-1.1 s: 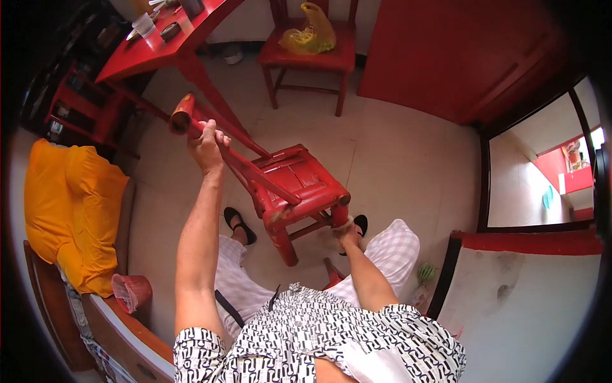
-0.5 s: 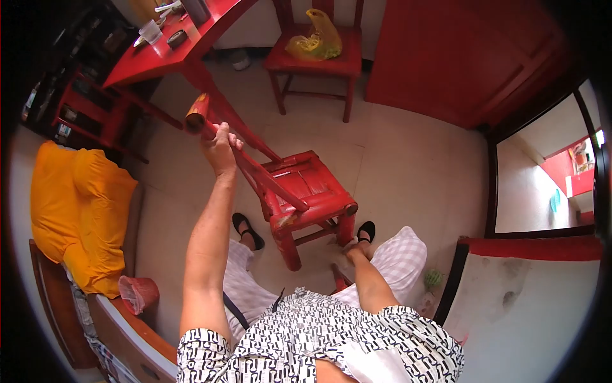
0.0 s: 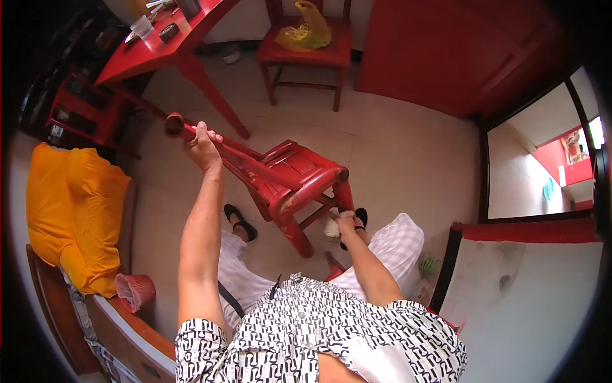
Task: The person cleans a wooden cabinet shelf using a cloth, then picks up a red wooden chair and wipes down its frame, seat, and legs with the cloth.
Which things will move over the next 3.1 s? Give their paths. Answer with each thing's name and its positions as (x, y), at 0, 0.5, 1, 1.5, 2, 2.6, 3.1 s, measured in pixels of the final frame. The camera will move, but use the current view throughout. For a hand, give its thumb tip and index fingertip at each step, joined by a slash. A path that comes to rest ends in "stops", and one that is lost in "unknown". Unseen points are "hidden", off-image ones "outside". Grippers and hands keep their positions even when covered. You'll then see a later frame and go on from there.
small red wooden chair: (289, 178) (284, 183) (287, 182) (293, 182) (292, 187) (268, 203) (226, 203)
beige cleaning cloth: (333, 227) (292, 234) (300, 230) (300, 236) (301, 234) (346, 227) (361, 227)
left hand: (201, 122)/(200, 130) (203, 125)/(201, 132) (210, 123)/(205, 124) (222, 115)/(222, 122) (240, 117)/(237, 125) (211, 151)/(208, 155) (159, 196)/(154, 199)
right hand: (335, 218)/(337, 216) (293, 226)/(296, 218) (296, 239)/(306, 218) (305, 244)/(304, 223) (309, 245)/(304, 228) (351, 217)/(350, 209) (370, 217)/(371, 208)

